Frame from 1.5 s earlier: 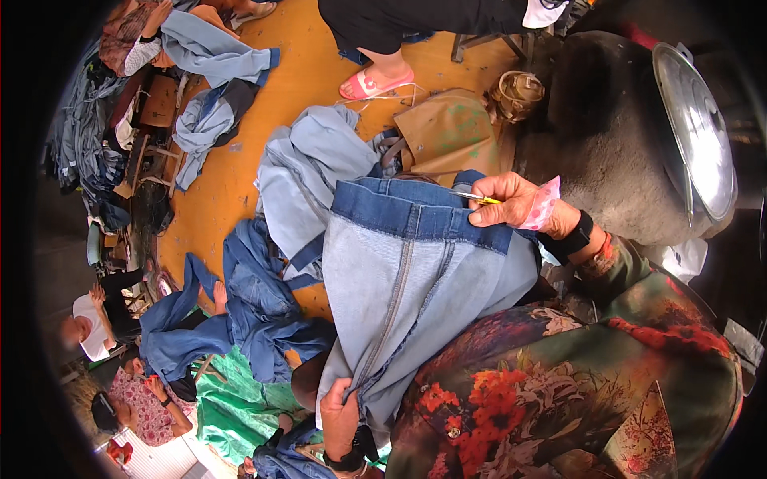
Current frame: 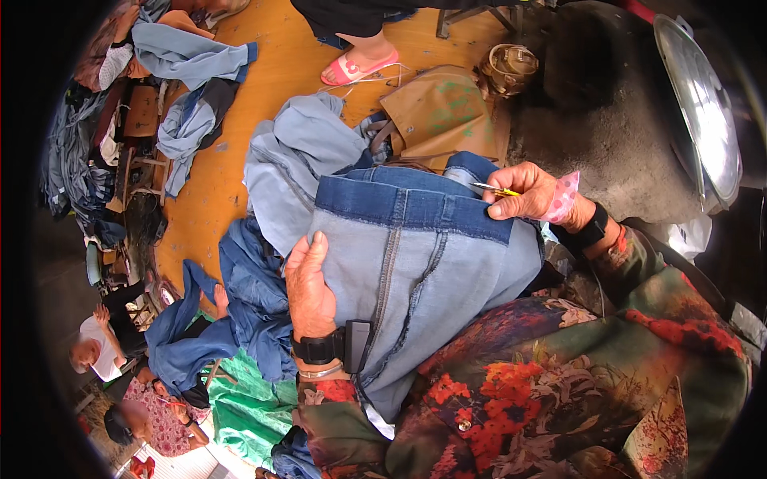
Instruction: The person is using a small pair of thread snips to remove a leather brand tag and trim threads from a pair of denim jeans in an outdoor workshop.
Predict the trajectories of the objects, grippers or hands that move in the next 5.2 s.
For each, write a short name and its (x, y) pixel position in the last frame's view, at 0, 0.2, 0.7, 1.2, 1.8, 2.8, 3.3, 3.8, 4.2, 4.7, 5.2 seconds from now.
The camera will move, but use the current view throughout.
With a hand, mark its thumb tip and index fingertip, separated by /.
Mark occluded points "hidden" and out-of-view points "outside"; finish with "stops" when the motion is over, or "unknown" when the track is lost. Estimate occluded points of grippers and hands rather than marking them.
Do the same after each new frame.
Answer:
inside-out blue denim jeans: (413, 281) (417, 277) (434, 339) (390, 329) (369, 341) (354, 352) (379, 392) (367, 401) (363, 400) (360, 379) (422, 291)
yellow thread snips: (497, 190) (502, 197) (481, 279) (412, 187) (419, 174) (402, 154) (351, 315) (350, 290) (332, 265) (367, 151) (503, 163)
left hand: (319, 238)/(321, 227) (319, 241)/(320, 231) (433, 309)/(432, 266) (227, 387)/(222, 360) (234, 368)/(230, 341) (245, 369)/(249, 355) (359, 350)/(326, 321) (285, 438)/(273, 406) (289, 424)/(281, 391) (247, 459)/(231, 425) (377, 413)/(373, 396)
right hand: (491, 217)/(486, 208) (493, 224)/(490, 214) (476, 320)/(466, 298) (408, 228)/(403, 217) (408, 215)/(409, 204) (392, 194)/(402, 183) (350, 345)/(351, 321) (353, 336)/(351, 315) (335, 308)/(339, 293) (354, 179)/(358, 187) (498, 160)/(503, 179)

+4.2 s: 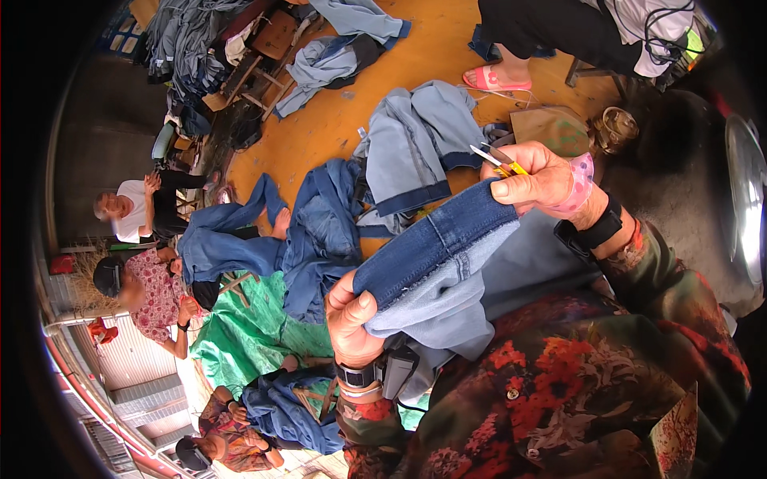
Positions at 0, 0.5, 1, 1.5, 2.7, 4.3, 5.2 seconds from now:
inside-out blue denim jeans: (461, 293) (432, 305) (496, 272) (529, 250) (528, 216) (522, 221) (513, 235)
yellow thread snips: (502, 163) (541, 114) (595, 193) (613, 151) (571, 140) (560, 161) (563, 144)
left hand: (363, 301)/(370, 269) (266, 335)/(270, 296) (408, 364)/(409, 349) (426, 374)/(434, 358) (492, 177)/(472, 168) (460, 195)/(440, 182) (527, 202)/(517, 165)
right hand: (491, 192)/(489, 192) (529, 125)/(523, 135) (593, 188)/(591, 206) (605, 163)/(604, 162) (560, 155)/(551, 148) (553, 177)/(541, 165) (554, 164)/(552, 169)

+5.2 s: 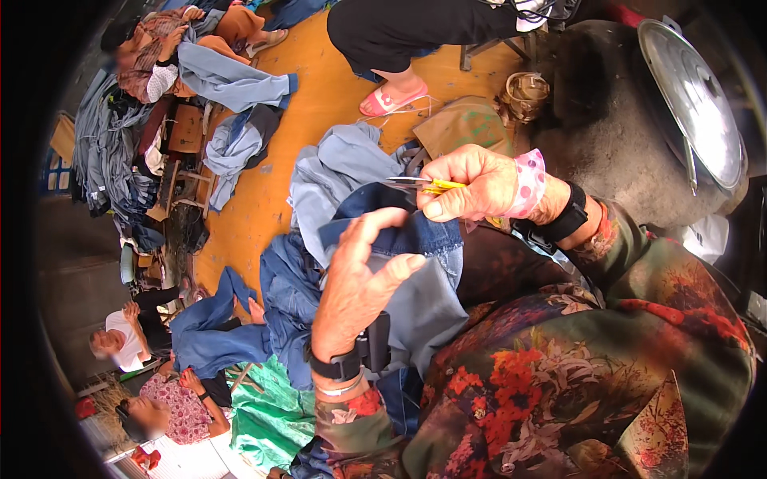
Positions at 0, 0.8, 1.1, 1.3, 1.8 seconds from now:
yellow thread snips: (431, 184) (464, 222) (458, 236) (455, 239) (460, 226)
left hand: (419, 258)/(399, 222) (405, 249)/(411, 236) (405, 249)/(405, 238) stops
right hand: (425, 216)/(431, 215) (468, 246)/(463, 221) (462, 262)/(457, 234) (460, 263)/(456, 237) (459, 247)/(462, 236)

